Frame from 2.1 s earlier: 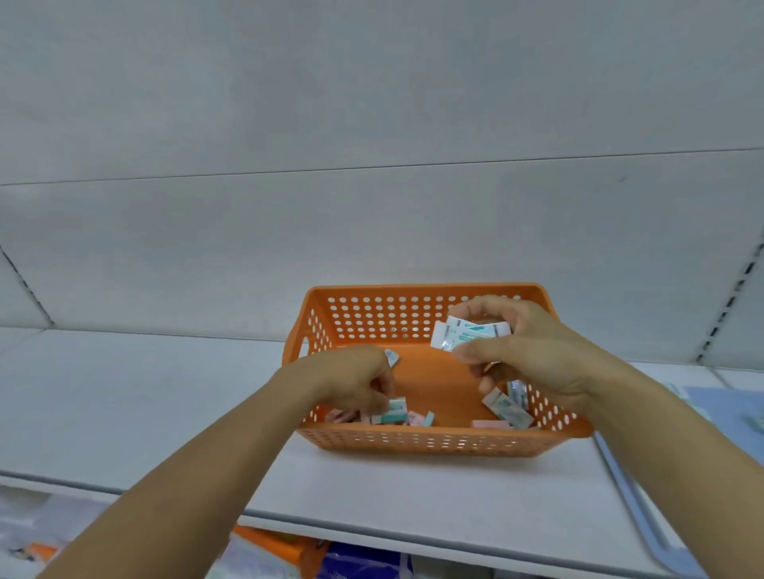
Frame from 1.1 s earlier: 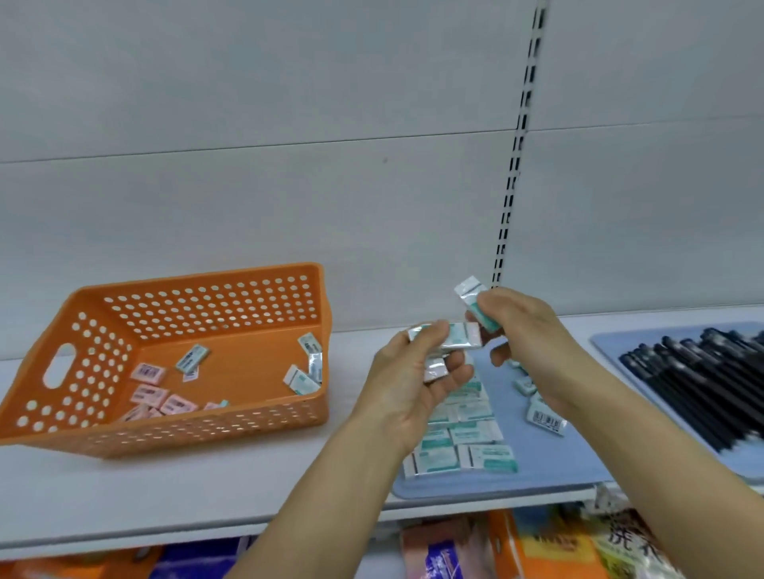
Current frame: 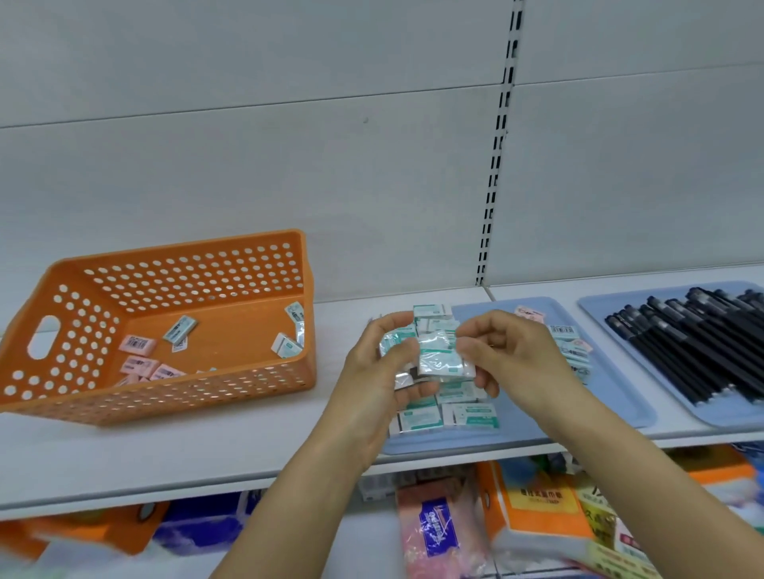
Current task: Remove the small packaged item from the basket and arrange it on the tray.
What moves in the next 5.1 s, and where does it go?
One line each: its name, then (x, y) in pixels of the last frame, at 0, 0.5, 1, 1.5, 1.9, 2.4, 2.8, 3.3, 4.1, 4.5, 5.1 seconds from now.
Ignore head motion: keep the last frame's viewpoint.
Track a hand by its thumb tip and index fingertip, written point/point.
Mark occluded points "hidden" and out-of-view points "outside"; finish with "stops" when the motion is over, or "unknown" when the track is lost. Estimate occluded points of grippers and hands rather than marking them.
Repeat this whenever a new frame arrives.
orange perforated plastic basket: (171, 328) (171, 328) (171, 328) (171, 328) (171, 328) (212, 328) (216, 329) (226, 330) (234, 325) (195, 326) (195, 326)
bunch of green-and-white erasers: (424, 356) (386, 369) (440, 391) (425, 386) hidden hidden hidden hidden hidden hidden hidden
bunch of pink erasers: (141, 362) (141, 362) (141, 362) (141, 362) (141, 362) (141, 362) (141, 362) (123, 359) (134, 324) (259, 273) (529, 341)
left hand: (418, 345)/(419, 317) (396, 367)/(380, 332) (420, 400)/(435, 364) (411, 395)/(417, 376) (88, 312)/(60, 274) (19, 336)/(26, 319) (17, 337)/(17, 320) (18, 338)/(15, 323) (30, 322)/(13, 299) (244, 266)/(246, 229) (522, 337)/(528, 319)
right hand: (458, 343)/(456, 341) (452, 352)/(450, 345) (470, 405)/(462, 392) (457, 377)/(451, 381) (278, 300)/(268, 298) (181, 403)/(193, 371) (169, 406)/(167, 384) (110, 374)/(114, 332) (124, 342)/(135, 333) (243, 304)/(256, 297) (535, 378)/(538, 352)

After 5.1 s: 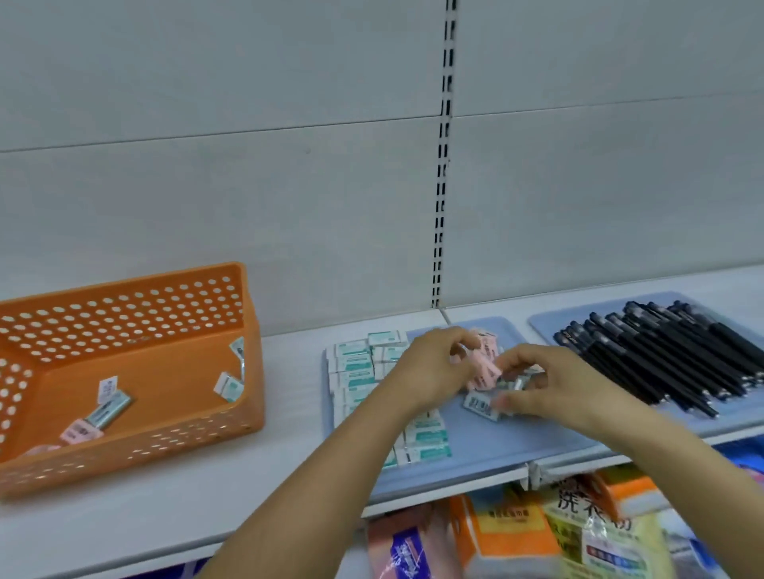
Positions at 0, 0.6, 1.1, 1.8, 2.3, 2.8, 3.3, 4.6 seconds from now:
small bunch of pink and green erasers: hidden hidden hidden (98, 424) (116, 399) (88, 420) (114, 434) (421, 331)
green-and-white wrapped eraser: hidden hidden hidden hidden (230, 388) (204, 381) (201, 381) (484, 318)
left hand: (474, 363)/(480, 343) (493, 409)/(490, 344) (448, 378)/(450, 338) (121, 400)/(125, 347) (123, 403)/(118, 389) (83, 450)/(113, 412) (123, 444)/(135, 436) (421, 338)/(442, 339)
right hand: (488, 404)/(490, 377) (520, 398)/(525, 354) (477, 375)/(473, 338) (198, 363)/(196, 353) (238, 395)/(230, 376) (211, 383)/(201, 373) (201, 383)/(199, 374) (480, 314)/(488, 332)

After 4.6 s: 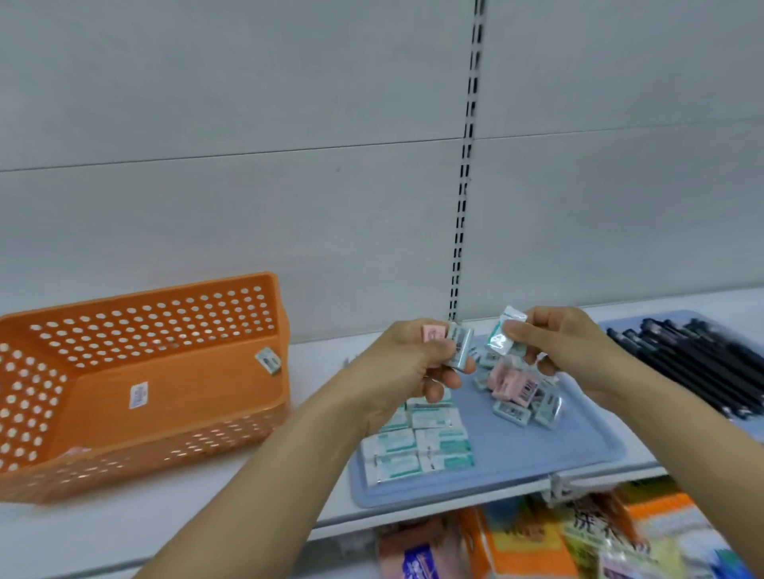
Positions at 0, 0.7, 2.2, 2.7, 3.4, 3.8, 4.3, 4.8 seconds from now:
orange perforated plastic basket: (141, 386) (141, 386) (186, 388) (186, 384) (150, 373) stops
small bunch of pink and green erasers: (449, 341) (496, 361) hidden hidden hidden hidden hidden hidden
green-and-white wrapped eraser: (506, 331) (524, 316) hidden hidden hidden hidden hidden hidden
handful of pink, green and white erasers: hidden hidden (221, 440) (197, 437) (167, 366) (248, 301) (431, 317) (524, 321)
left hand: (448, 348)/(468, 350) (488, 354)/(485, 328) outside outside (8, 330)/outside (252, 305)/(275, 282) (424, 324)/(448, 320) (459, 341)/(469, 336)
right hand: (502, 327)/(510, 345) (522, 305)/(540, 315) (243, 442)/(232, 422) (195, 453)/(203, 434) (157, 389)/(158, 370) (235, 322)/(245, 301) (430, 307)/(444, 324) (507, 337)/(520, 340)

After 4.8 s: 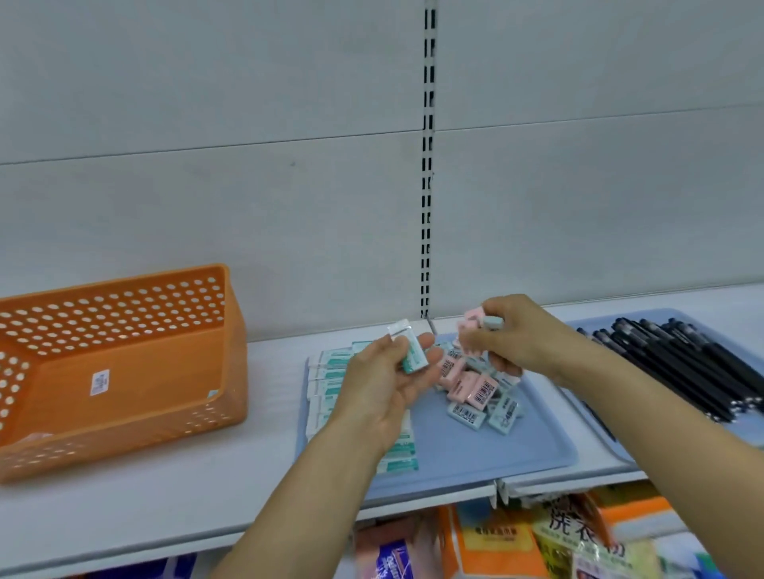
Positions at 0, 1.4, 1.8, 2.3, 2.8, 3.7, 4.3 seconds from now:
orange perforated plastic basket: (113, 370) (113, 370) (113, 370) (162, 374) (183, 369) (136, 369) (136, 369)
handful of pink, green and white erasers: (480, 321) (447, 367) hidden hidden hidden hidden hidden
bunch of pink and pale green erasers: (220, 395) (220, 395) (220, 395) (212, 413) (208, 417) (292, 290) (487, 401)
left hand: (409, 341)/(420, 336) (340, 389)/(352, 374) outside outside outside (181, 344)/(194, 291) (423, 458)/(415, 390)
right hand: (461, 337)/(475, 340) (461, 369)/(458, 353) (290, 349)/(277, 343) (211, 407)/(192, 386) (186, 431)/(199, 419) (260, 311)/(250, 303) (471, 420)/(486, 402)

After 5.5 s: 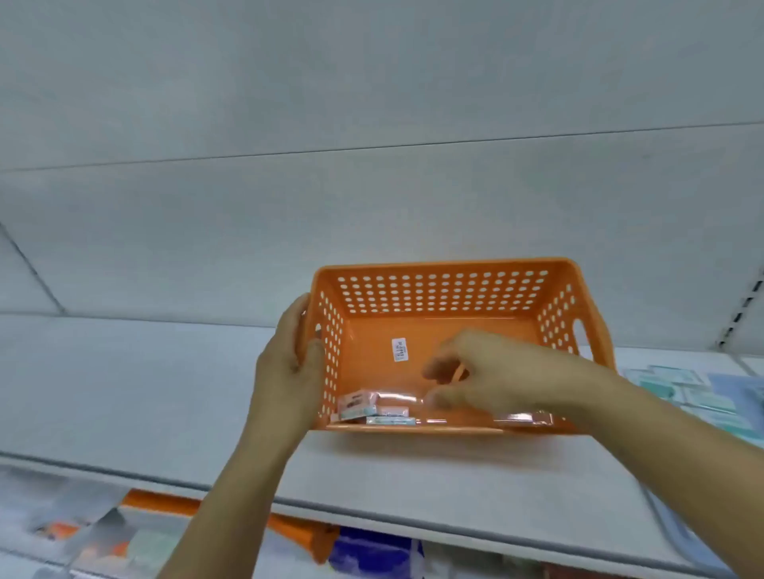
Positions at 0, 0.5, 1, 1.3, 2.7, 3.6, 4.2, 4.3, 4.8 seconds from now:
orange perforated plastic basket: (451, 347) (484, 358) (483, 355) (475, 351) (466, 344) (376, 339) stops
bunch of pink and teal-striped erasers: (374, 408) (354, 408) (350, 393) (349, 395) (388, 348) outside outside outside outside
left hand: (319, 325)/(318, 294) (311, 340)/(298, 301) (309, 339)/(302, 296) (308, 338)/(303, 296) (318, 326)/(305, 293) outside outside outside outside
right hand: (420, 401)/(422, 381) (355, 429)/(372, 409) (326, 420)/(345, 382) (324, 417)/(344, 394) (363, 360)/(358, 334) outside outside outside outside

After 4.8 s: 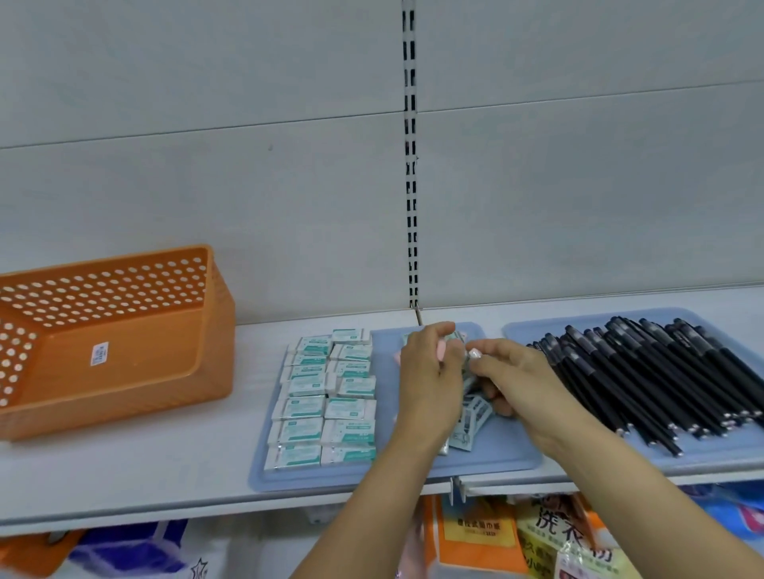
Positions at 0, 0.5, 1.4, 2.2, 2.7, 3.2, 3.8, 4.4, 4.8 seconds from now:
bunch of pink and teal-striped erasers: (460, 355) (465, 351) (338, 385) hidden hidden hidden hidden hidden hidden
left hand: (453, 337)/(457, 322) (437, 338)/(441, 321) (320, 379)/(332, 368) (320, 428)/(306, 356) (322, 428)/(297, 359) (326, 350)/(310, 328) (345, 344)/(338, 308) (426, 408)/(418, 388) (411, 425)/(416, 394)
right hand: (468, 360)/(462, 349) (456, 353)/(468, 359) (347, 367)/(349, 366) (329, 330)/(333, 304) (310, 343)/(305, 330) (334, 345)/(336, 334) (464, 323)/(460, 308) (461, 403)/(458, 377) (487, 408)/(476, 395)

